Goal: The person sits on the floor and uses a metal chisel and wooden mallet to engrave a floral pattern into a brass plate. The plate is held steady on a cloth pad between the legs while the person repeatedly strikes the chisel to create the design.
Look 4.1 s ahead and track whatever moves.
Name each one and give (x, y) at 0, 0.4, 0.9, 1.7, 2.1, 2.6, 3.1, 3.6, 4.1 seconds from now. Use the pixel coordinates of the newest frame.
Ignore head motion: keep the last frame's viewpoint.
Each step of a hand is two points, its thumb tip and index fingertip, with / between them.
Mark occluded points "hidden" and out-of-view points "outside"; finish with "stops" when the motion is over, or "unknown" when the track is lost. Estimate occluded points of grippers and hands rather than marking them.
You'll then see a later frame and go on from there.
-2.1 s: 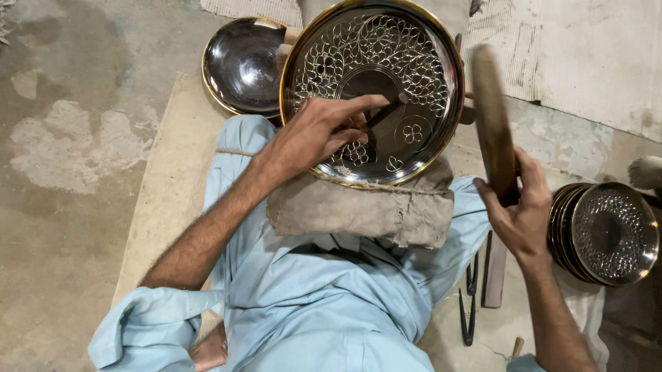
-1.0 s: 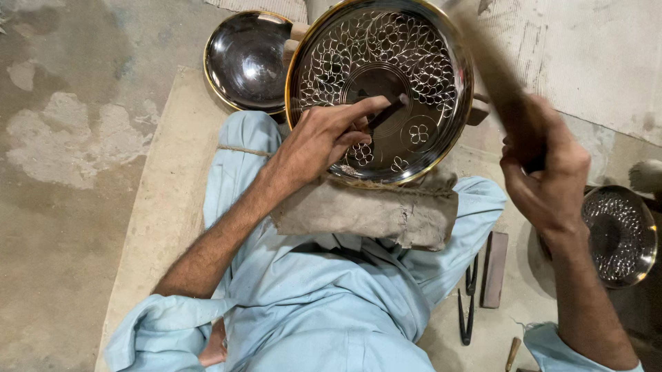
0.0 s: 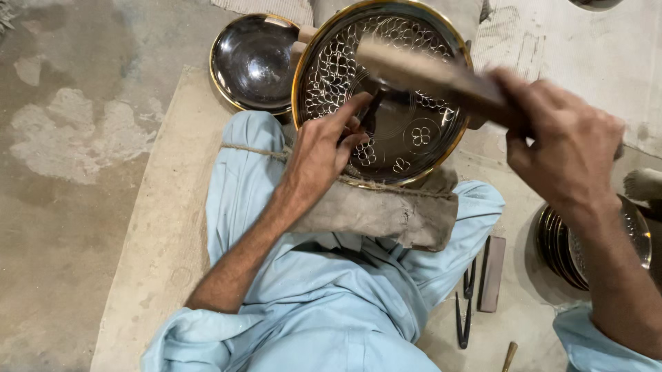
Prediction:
wooden mallet stick: (460, 88) (455, 50) (437, 62) (443, 64) (462, 96) (459, 136) (468, 188) (507, 142) (532, 88)
dark metal chisel: (371, 112) (357, 108) (340, 118) (350, 116) (371, 119) (398, 139) (406, 169) (365, 113) (372, 118)
left hand: (361, 135)/(369, 91) (364, 130)/(353, 91) (358, 134)/(335, 99) (362, 138)/(347, 100) (363, 141)/(368, 101) (372, 157)/(406, 120) (376, 164)/(415, 161) (361, 142)/(363, 94) (360, 145)/(371, 102)
right hand: (515, 123)/(509, 71) (504, 112)/(478, 71) (492, 101)/(470, 39) (493, 95)/(475, 38) (514, 123)/(499, 69) (498, 169)/(507, 130) (479, 200)/(488, 192) (494, 187)/(519, 162) (517, 148)/(534, 95)

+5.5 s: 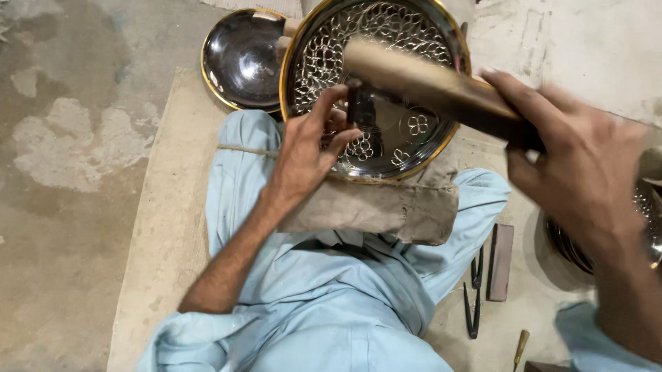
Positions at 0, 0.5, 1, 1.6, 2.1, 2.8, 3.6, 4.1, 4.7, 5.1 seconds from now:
wooden mallet stick: (455, 97) (482, 174) (480, 225) (490, 157) (454, 53) (467, 49) (452, 118) (464, 165) (498, 139) (456, 78)
dark metal chisel: (353, 107) (404, 147) (407, 155) (356, 113) (339, 117) (352, 113) (380, 122) (393, 144) (339, 118) (334, 121)
left hand: (359, 131)/(352, 89) (375, 159)/(416, 135) (375, 152)/(414, 139) (359, 136)/(354, 90) (353, 138)/(331, 96) (357, 142)/(347, 97) (367, 150)/(380, 109) (375, 161)/(411, 128) (349, 146)/(333, 96) (346, 144)/(331, 100)
right hand: (511, 139)/(497, 75) (447, 236)/(482, 206) (437, 253)/(467, 232) (470, 213)/(501, 178) (504, 108)/(482, 37) (516, 109)/(496, 51) (510, 162)/(504, 108) (492, 207)/(504, 171) (495, 192)/(520, 152) (506, 128)/(505, 65)

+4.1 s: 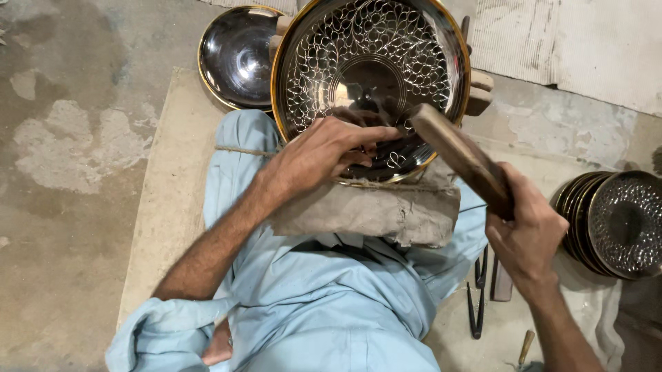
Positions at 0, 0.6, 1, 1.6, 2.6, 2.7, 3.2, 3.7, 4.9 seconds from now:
wooden mallet stick: (465, 162) (500, 135) (455, 74) (445, 40) (426, 70) (439, 53) (499, 157) (490, 180) (436, 61)
dark metal chisel: (391, 143) (336, 117) (330, 119) (326, 122) (331, 116) (352, 112) (396, 146) (397, 151) (325, 121)
left hand: (372, 160)/(409, 127) (347, 144)/(329, 94) (343, 143)/(327, 98) (339, 141)/(324, 105) (347, 132)/(321, 94) (361, 144)/(349, 92) (369, 158)/(408, 134) (368, 156)/(406, 137) (346, 142)/(320, 108)
right hand: (495, 205)/(507, 168) (498, 189)/(523, 148) (507, 125)/(504, 60) (482, 83)/(463, 42) (484, 92)/(456, 44) (498, 119)/(502, 55) (483, 192)/(504, 176) (478, 199)/(495, 189) (488, 81)/(454, 50)

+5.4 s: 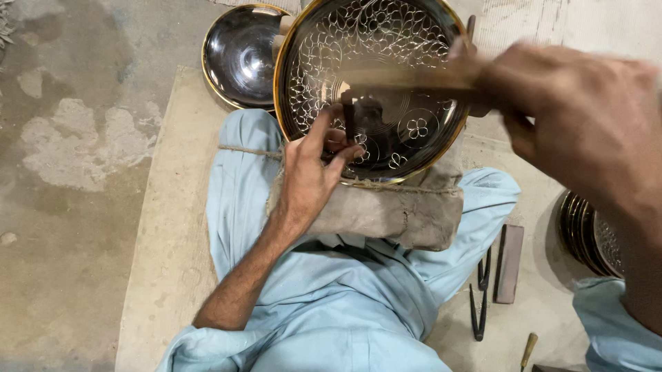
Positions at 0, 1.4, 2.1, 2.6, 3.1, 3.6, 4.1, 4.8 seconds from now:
wooden mallet stick: (445, 81) (510, 215) (463, 112) (416, 53) (430, 60) (494, 121) (537, 181) (497, 140)
dark metal chisel: (350, 123) (406, 164) (325, 126) (326, 125) (329, 127) (399, 141) (408, 161) (377, 131)
left hand: (359, 146)/(348, 107) (371, 173)/(411, 149) (340, 147)/(317, 101) (345, 148)/(317, 108) (348, 152)/(321, 113) (376, 163)/(408, 128) (368, 164)/(415, 147) (368, 156)/(388, 115)
right hand: (510, 110)/(481, 90) (488, 220)/(506, 195) (507, 147)/(512, 104) (475, 82)/(454, 44) (494, 110)/(484, 73) (491, 175)/(531, 134) (497, 199)/(517, 188) (504, 180)/(527, 151)

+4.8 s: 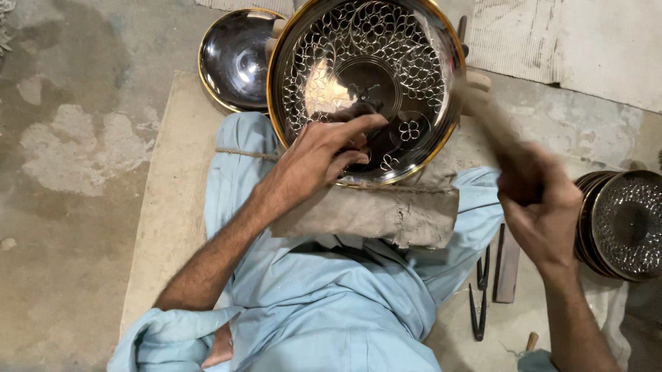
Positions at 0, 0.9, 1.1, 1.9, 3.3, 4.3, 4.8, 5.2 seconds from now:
wooden mallet stick: (496, 139) (459, 33) (431, 73) (481, 56) (505, 226) (468, 184) (534, 183) (476, 176)
dark metal chisel: (374, 131) (332, 128) (334, 128) (363, 124) (405, 174) (400, 148) (410, 159) (408, 151)
left hand: (366, 157)/(385, 115) (353, 146)/(329, 115) (353, 149)/(327, 112) (363, 154)/(357, 109) (371, 170)/(408, 162) (372, 161)/(409, 135) (378, 163)/(418, 145) (377, 163)/(418, 139)
right hand: (505, 180)/(527, 150) (504, 76)/(481, 4) (494, 81)/(449, 26) (512, 116)/(500, 46) (488, 229)/(517, 209) (479, 230)/(496, 192) (491, 216)/(529, 199) (498, 206)/(510, 181)

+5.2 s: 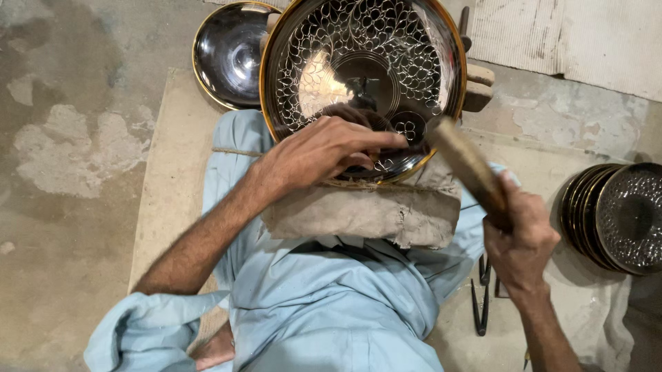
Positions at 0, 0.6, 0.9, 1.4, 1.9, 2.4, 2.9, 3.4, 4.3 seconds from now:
wooden mallet stick: (473, 174) (534, 71) (497, 93) (417, 58) (389, 25) (429, 41) (516, 60) (510, 65) (465, 151)
dark metal chisel: (401, 151) (373, 121) (358, 118) (324, 126) (325, 126) (342, 119) (370, 123) (368, 121) (391, 145)
left hand: (371, 163)/(411, 138) (362, 150)/(371, 107) (352, 148)/(351, 102) (344, 145)/(314, 112) (349, 143)/(321, 110) (358, 143)/(339, 97) (361, 156)/(365, 109) (365, 159)/(364, 109) (372, 170)/(398, 129)
right hand: (496, 204)/(506, 178) (511, 131)/(537, 96) (502, 143)/(487, 76) (495, 98)/(453, 33) (470, 79)/(426, 6) (494, 100)/(487, 38) (505, 134)/(525, 72) (528, 144)/(547, 78) (502, 189)/(506, 155)

